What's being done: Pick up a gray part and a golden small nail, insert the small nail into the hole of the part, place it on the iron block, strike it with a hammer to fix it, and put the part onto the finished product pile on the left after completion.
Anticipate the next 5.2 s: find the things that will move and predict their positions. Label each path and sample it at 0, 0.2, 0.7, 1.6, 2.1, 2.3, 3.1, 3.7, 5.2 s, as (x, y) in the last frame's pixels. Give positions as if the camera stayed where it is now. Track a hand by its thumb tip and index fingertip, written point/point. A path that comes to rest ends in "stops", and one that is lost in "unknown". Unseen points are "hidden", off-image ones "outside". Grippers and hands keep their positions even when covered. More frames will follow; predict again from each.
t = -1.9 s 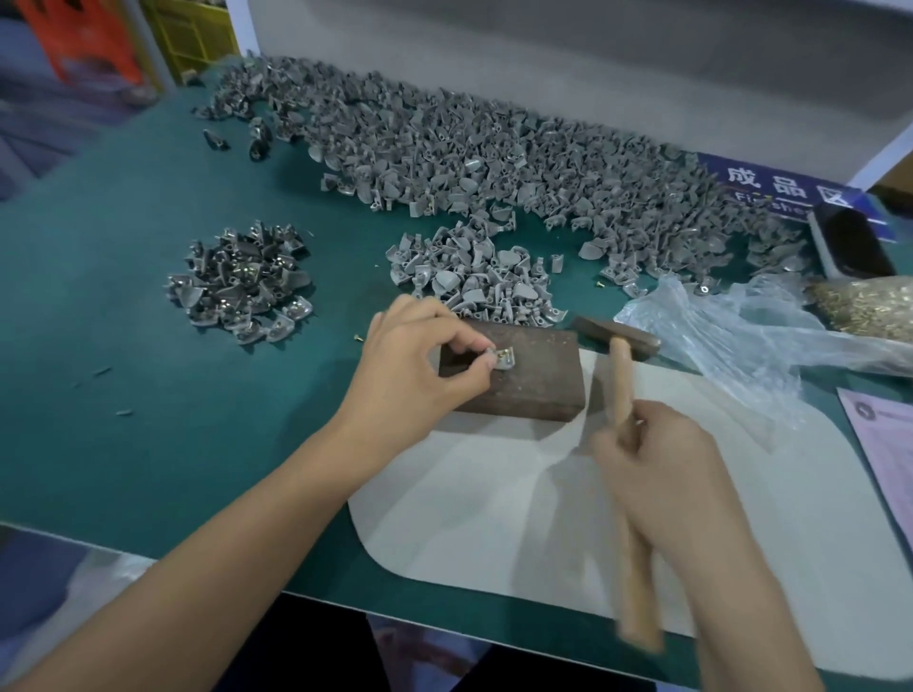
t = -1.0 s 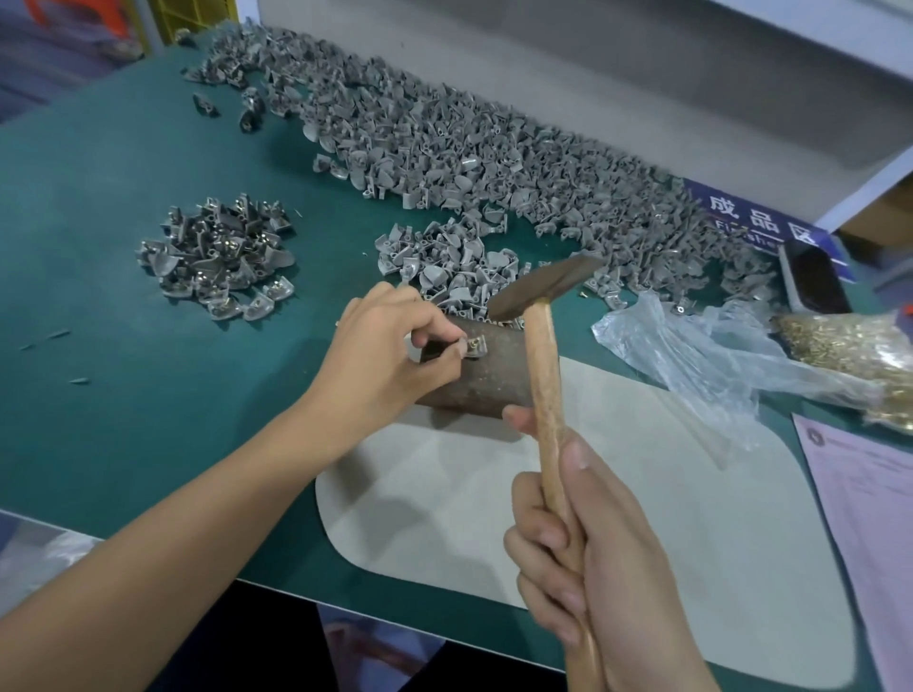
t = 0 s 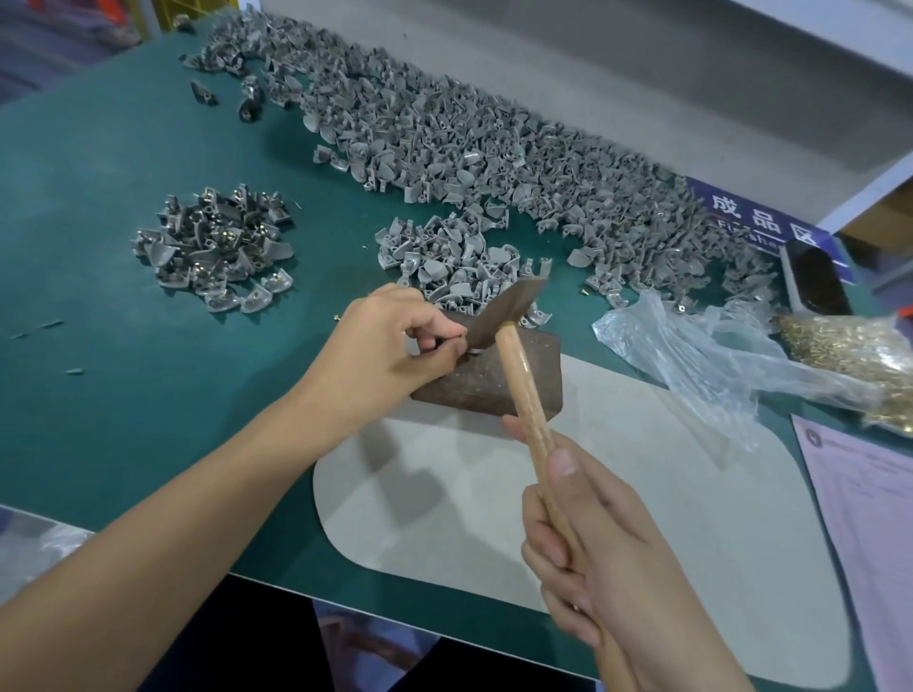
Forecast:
wooden-handled hammer: (545, 457) (553, 447) (575, 442) (558, 451) (558, 448) (557, 451) (548, 453) (566, 440) (594, 454)
gray part with golden nail: (471, 347) (478, 344) (476, 343) (477, 343) (476, 339) (477, 339) (474, 342) (477, 341) (307, 299)
left hand: (458, 345)/(461, 347) (459, 344)/(463, 346) (461, 343)/(464, 346) (463, 343)/(463, 346) (466, 344)/(462, 340) (465, 343)/(461, 339) (466, 342)/(464, 339) (466, 342)/(463, 341) (299, 295)/(287, 296)
right hand: (560, 448)/(501, 416) (559, 423)/(506, 405) (579, 443)/(516, 404) (557, 441)/(503, 413) (556, 429)/(504, 411) (555, 427)/(505, 424) (545, 425)/(498, 420) (563, 406)/(505, 413) (438, 303)/(428, 305)

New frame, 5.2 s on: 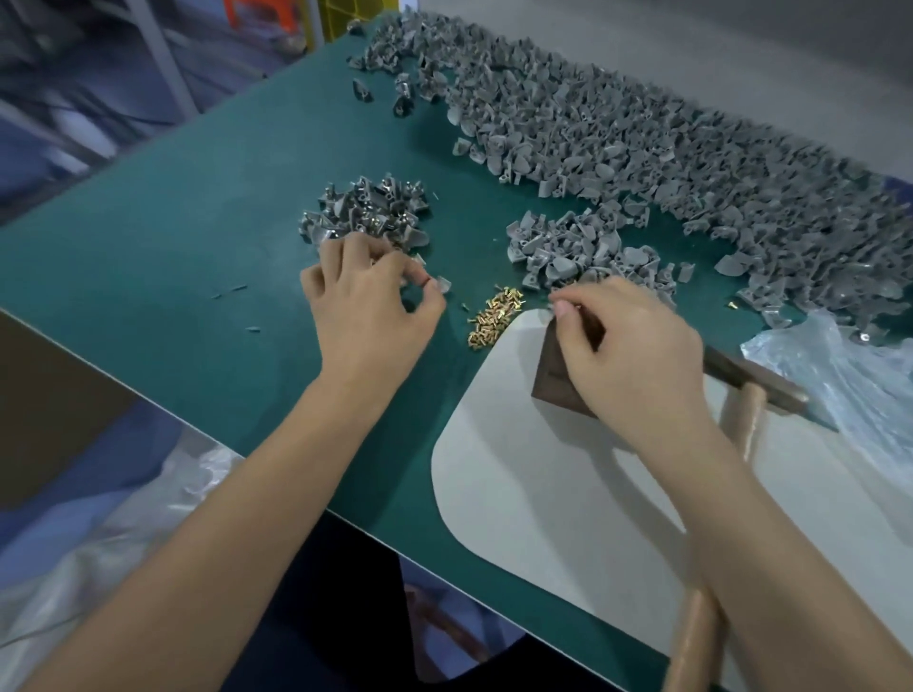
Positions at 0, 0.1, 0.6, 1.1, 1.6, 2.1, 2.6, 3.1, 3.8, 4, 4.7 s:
gray part with golden nail: (441, 285) (429, 282) (425, 284) stops
small gray part: hidden hidden hidden hidden hidden (561, 271) (581, 281) (580, 293) (574, 296) (569, 297) (591, 284)
small golden nail: hidden hidden (516, 297) (594, 272) (618, 267) (616, 274) (596, 279) (583, 286) (577, 287) (572, 288) (593, 276)
left hand: (433, 281)/(422, 280) (428, 279)/(416, 270) (505, 288)/(501, 290) (597, 268)/(603, 278) (527, 259)/(530, 243) (539, 271)/(537, 261) (566, 275)/(571, 259) (570, 289)/(578, 273) (562, 290)/(566, 278) (554, 297)/(564, 283) (591, 283)/(606, 265)
right hand: (570, 302)/(558, 303) (570, 302)/(556, 305) (594, 290)/(582, 272) (597, 289)/(595, 274) (620, 274)/(621, 281) (620, 275)/(617, 282) (603, 290)/(601, 281) (597, 301)/(592, 292) (593, 295)/(583, 291) (594, 295)/(584, 294) (602, 292)/(600, 287)

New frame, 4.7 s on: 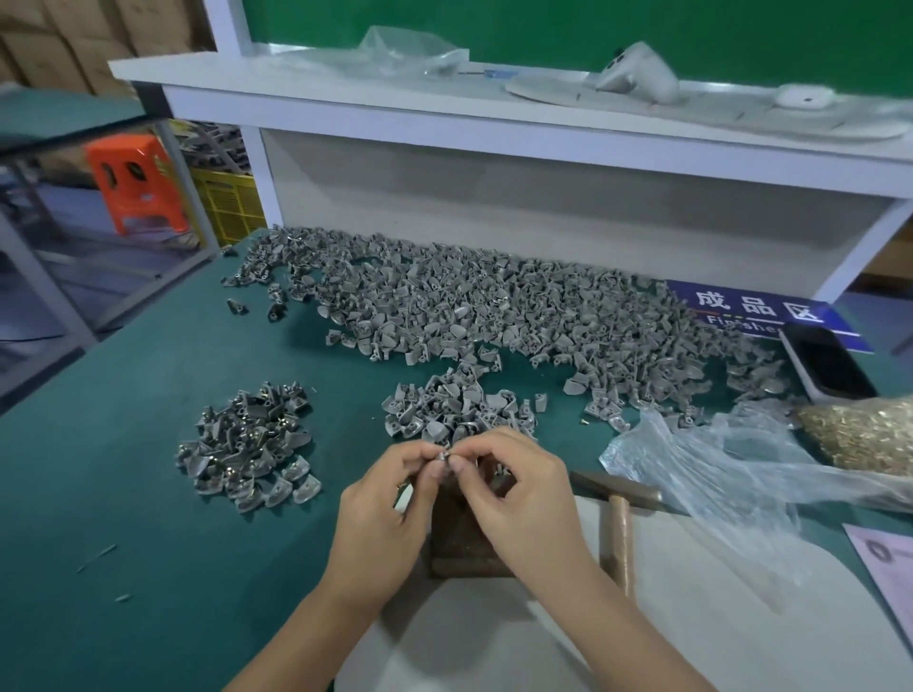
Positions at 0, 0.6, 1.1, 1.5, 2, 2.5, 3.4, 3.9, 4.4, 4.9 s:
wooden-handled hammer: (622, 571) (622, 571) (622, 571) (622, 571) (622, 571) (622, 571) (622, 571) (621, 652) (699, 650) (573, 648)
small gray part: (445, 462) (443, 465) (444, 463) (444, 462) (445, 464) (446, 465) (448, 462) (475, 502) stops
small golden nail: (445, 455) (442, 455) (444, 455) (442, 454) (444, 457) (444, 459) (448, 456) (474, 497) stops
left hand: (444, 463)/(447, 450) (431, 463)/(431, 449) (434, 464)/(435, 449) (436, 465)/(437, 446) (435, 467)/(433, 451) (437, 468)/(436, 450) (439, 463)/(442, 451) (462, 497)/(462, 496) stops
right hand: (461, 461)/(455, 460) (458, 462)/(452, 458) (457, 463)/(451, 459) (456, 462)/(450, 457) (457, 461)/(451, 462) (456, 464)/(451, 461) (468, 460)/(456, 449) (568, 584)/(618, 535) (651, 573)/(634, 568) (558, 578)/(513, 557)

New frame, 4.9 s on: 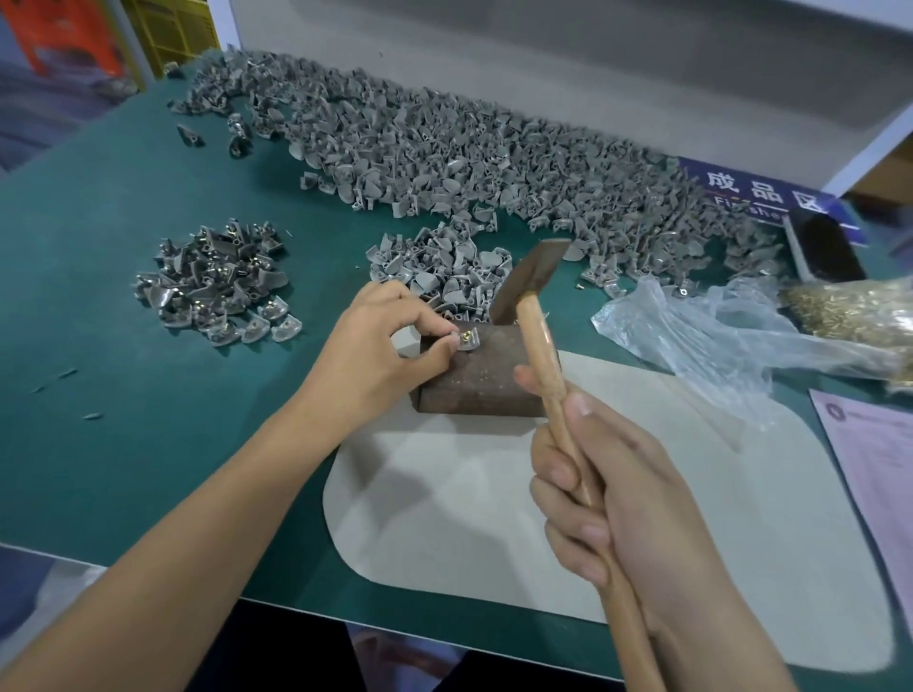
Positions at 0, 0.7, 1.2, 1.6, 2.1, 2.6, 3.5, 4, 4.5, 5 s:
wooden-handled hammer: (573, 442) (542, 430) (558, 422) (523, 416) (530, 415) (545, 412) (548, 430) (537, 420) (518, 424) (499, 426)
right hand: (561, 388)/(513, 374) (531, 411)/(485, 373) (545, 388)/(497, 360) (502, 391)/(472, 357) (511, 378)/(477, 353) (527, 373)/(491, 355) (526, 379)/(488, 423) (522, 377)/(486, 424) (509, 396)/(475, 434) (497, 396)/(462, 425)

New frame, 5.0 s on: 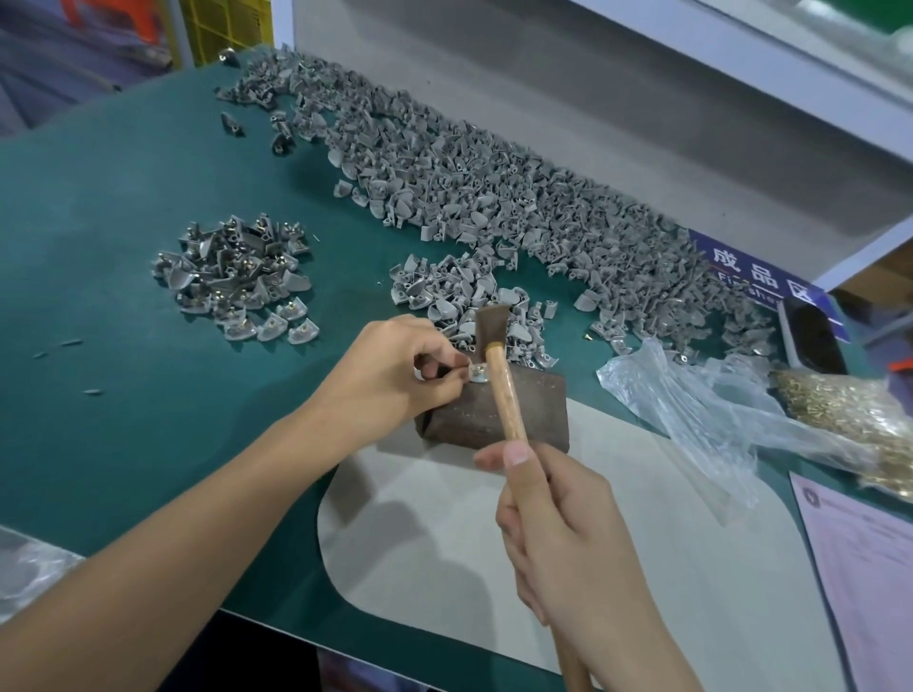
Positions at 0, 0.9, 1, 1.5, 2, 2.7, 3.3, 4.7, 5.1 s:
wooden-handled hammer: (525, 474) (558, 485) (551, 487) (545, 476) (486, 486) (495, 485) (496, 483) (545, 470) (571, 484)
left hand: (464, 377)/(457, 380) (466, 371)/(461, 376) (466, 370)/(462, 377) (462, 374)/(456, 375) (468, 375)/(484, 358) (466, 375)/(463, 381) (470, 373)/(464, 381) (459, 371)/(454, 372) (461, 368)/(455, 370)
right hand: (516, 439)/(475, 461) (555, 420)/(513, 415) (553, 425)/(512, 416) (541, 444)/(511, 417) (476, 469)/(458, 403) (482, 456)/(464, 401) (483, 456)/(456, 405) (543, 432)/(499, 412) (559, 433)/(516, 414)

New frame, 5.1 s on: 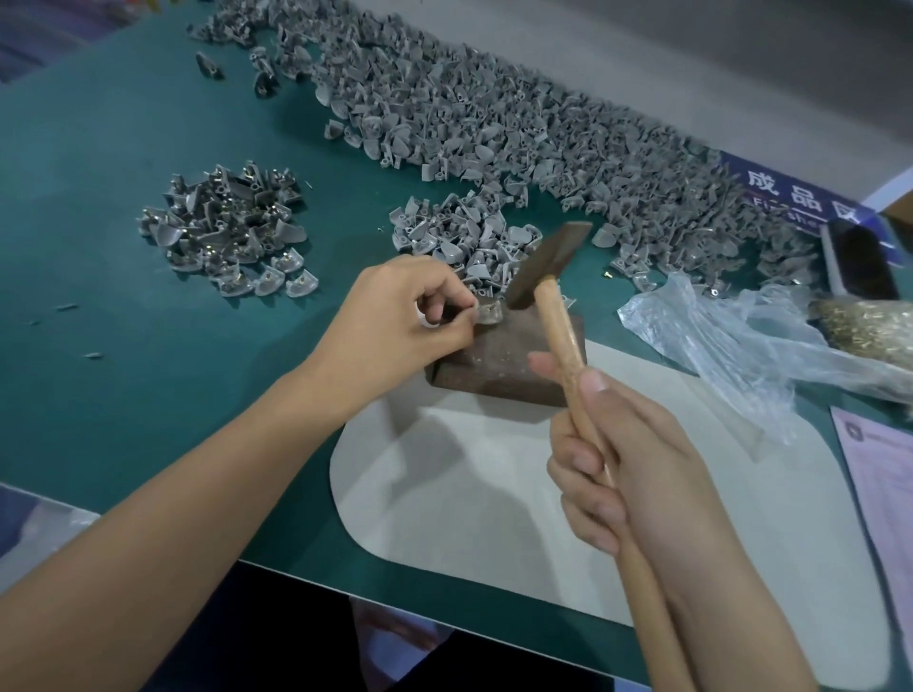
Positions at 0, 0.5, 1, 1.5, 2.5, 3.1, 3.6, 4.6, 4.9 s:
wooden-handled hammer: (592, 421) (637, 479) (630, 425) stops
small gray part: (488, 312) (484, 298) (335, 239) (320, 271) hidden hidden (329, 267) stops
small golden nail: hidden hidden hidden hidden (359, 318) (364, 279) (466, 208) hidden hidden
left hand: (471, 312)/(464, 315) (466, 298)/(465, 304) (306, 247)/(302, 242) (311, 280)/(297, 275) (354, 325)/(354, 300) (354, 272)/(356, 281) (452, 204)/(462, 235) (585, 269)/(590, 236) (572, 251)/(568, 236)
right hand: (578, 371)/(530, 355) (622, 416)/(633, 440) (433, 272)/(426, 275) (399, 265)/(392, 261) (417, 259)/(396, 252) (434, 241)/(414, 235) (478, 217)/(470, 200) (658, 262)/(648, 291) (644, 265)/(633, 291)

